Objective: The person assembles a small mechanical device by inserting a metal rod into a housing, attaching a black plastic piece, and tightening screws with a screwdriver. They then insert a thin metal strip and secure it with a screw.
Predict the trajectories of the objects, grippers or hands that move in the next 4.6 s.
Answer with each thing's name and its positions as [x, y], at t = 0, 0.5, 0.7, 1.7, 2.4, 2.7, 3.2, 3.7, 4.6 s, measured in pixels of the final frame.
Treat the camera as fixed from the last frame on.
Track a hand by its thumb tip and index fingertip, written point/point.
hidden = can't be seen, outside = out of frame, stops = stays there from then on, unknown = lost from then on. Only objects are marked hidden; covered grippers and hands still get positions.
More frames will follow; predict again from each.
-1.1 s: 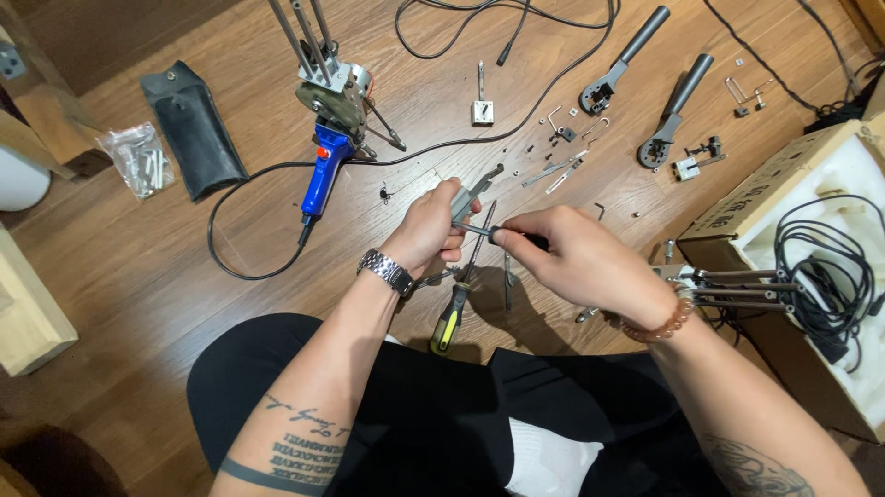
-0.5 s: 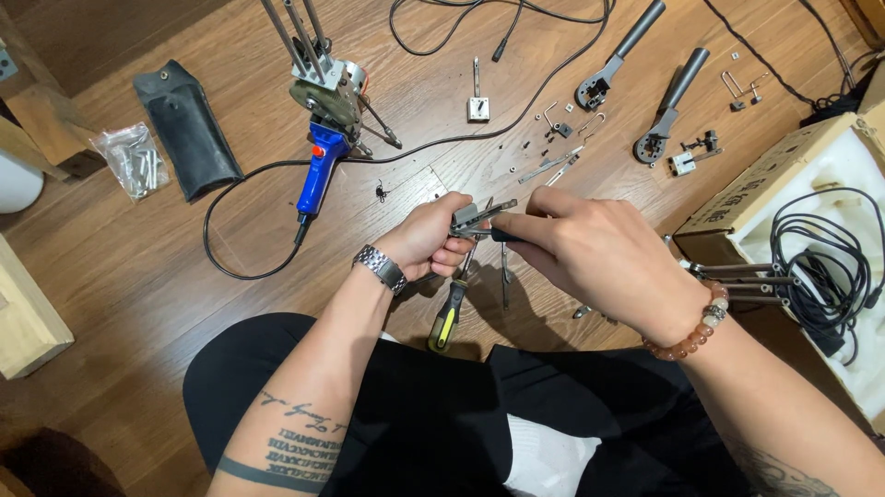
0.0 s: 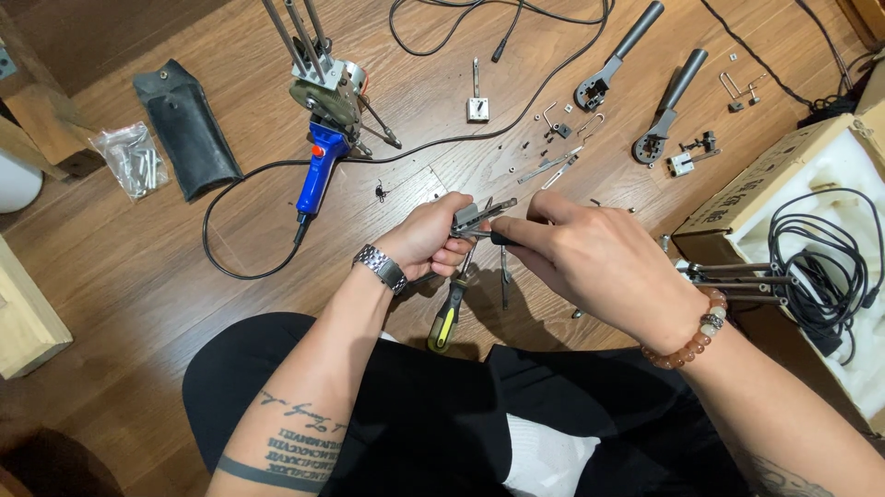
black-handled screwdriver: [502, 239] [500, 238] [500, 239] hidden [494, 244] [496, 245] [521, 242] [523, 241] [505, 245]
left hand: [471, 199]/[482, 228] [470, 199]/[484, 227] [473, 200]/[478, 228] [455, 203]/[462, 222] [451, 198]/[461, 220] [450, 196]/[460, 218] [479, 198]/[481, 228] [484, 205]/[479, 234] [477, 210]/[468, 233]
right hand: [515, 254]/[499, 224] [513, 253]/[498, 224] [510, 252]/[495, 226] [488, 250]/[483, 251] [480, 245]/[490, 260] [482, 244]/[491, 262] [514, 246]/[511, 244] [524, 255]/[508, 230] [509, 260]/[508, 256]

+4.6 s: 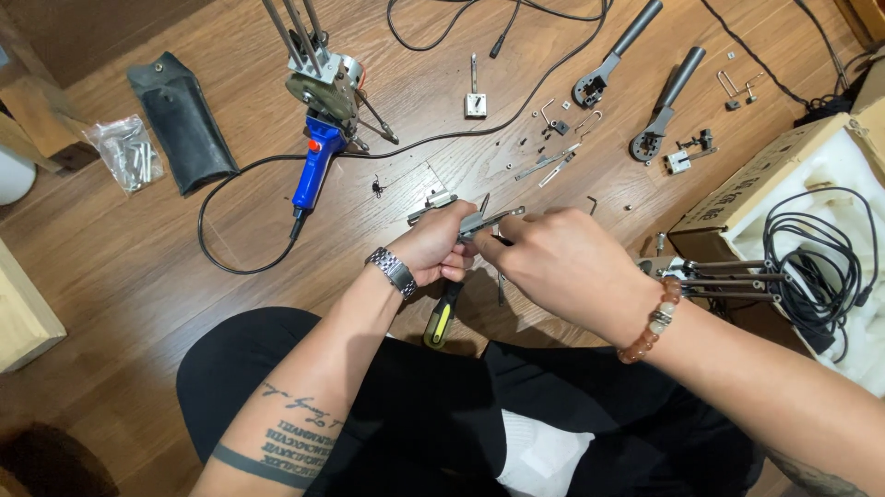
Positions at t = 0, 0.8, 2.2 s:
metal housing block with rod: [478, 222] [469, 221] [479, 199]
black-handled screwdriver: [503, 240] hidden [547, 244]
left hand: [476, 206]/[466, 229] [463, 208]/[462, 223] [476, 188]/[488, 185]
right hand: [507, 255]/[506, 251] [490, 254]/[494, 255] [501, 285]/[512, 274]

